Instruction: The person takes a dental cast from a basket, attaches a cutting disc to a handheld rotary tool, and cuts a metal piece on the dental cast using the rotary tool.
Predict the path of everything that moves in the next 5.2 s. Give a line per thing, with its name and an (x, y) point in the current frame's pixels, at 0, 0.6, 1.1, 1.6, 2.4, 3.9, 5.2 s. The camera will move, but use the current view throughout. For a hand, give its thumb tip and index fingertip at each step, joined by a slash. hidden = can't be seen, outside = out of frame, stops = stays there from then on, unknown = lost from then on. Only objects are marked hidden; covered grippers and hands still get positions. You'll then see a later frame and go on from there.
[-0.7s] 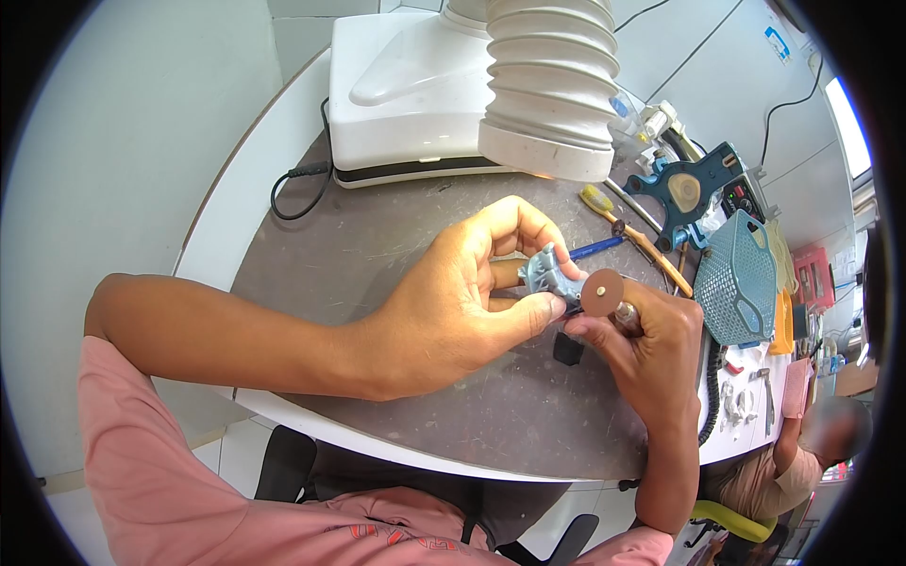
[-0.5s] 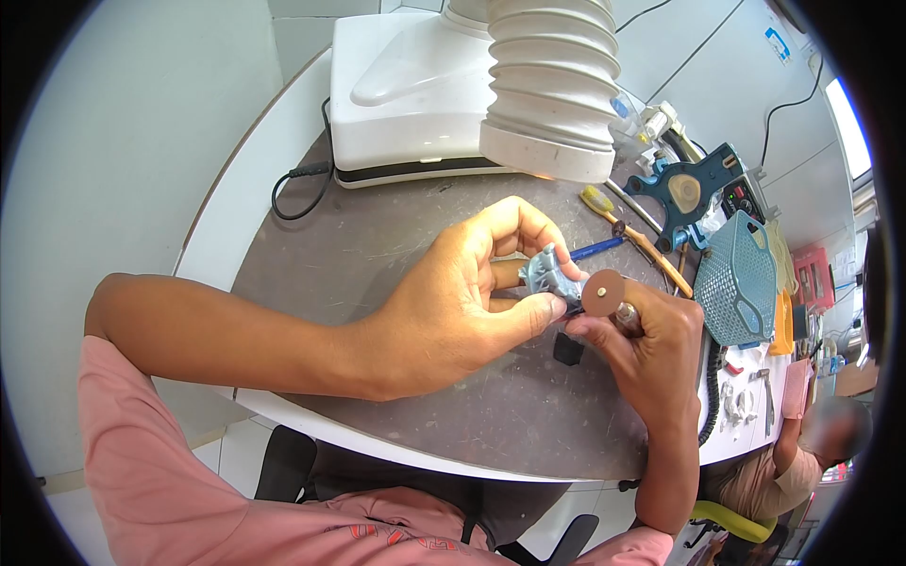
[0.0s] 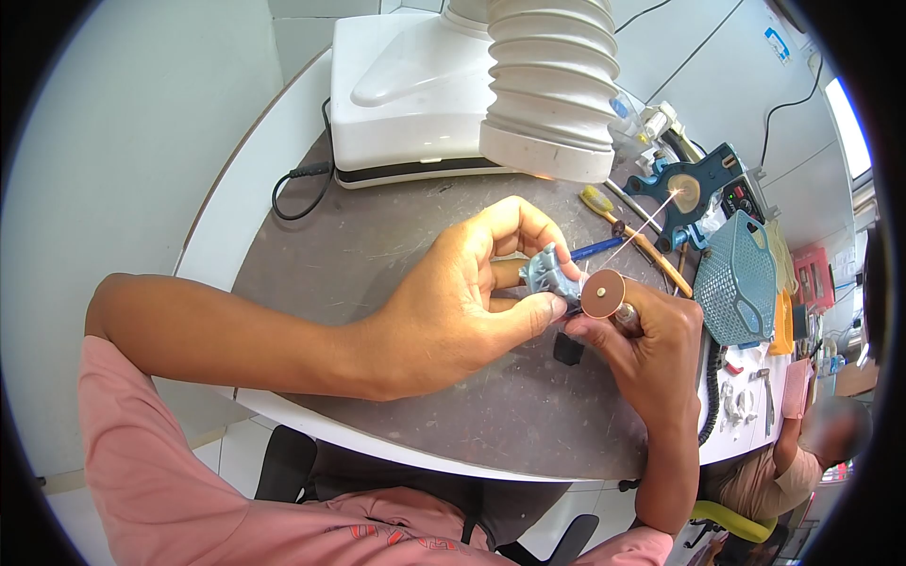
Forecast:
blue dental cast: (551, 279) (552, 279) (551, 275) (550, 276) (550, 275) (572, 276) (556, 286)
handheld rotary tool with cutting disc: (624, 314) (625, 315) (626, 315) (626, 316) (625, 317) (683, 283) (617, 266)
left hand: (562, 310)/(566, 257) (562, 308)/(565, 256) (564, 308)/(564, 251) (565, 307)/(564, 253) (567, 306)/(565, 255) (571, 278)/(565, 248) (561, 261)/(567, 240)

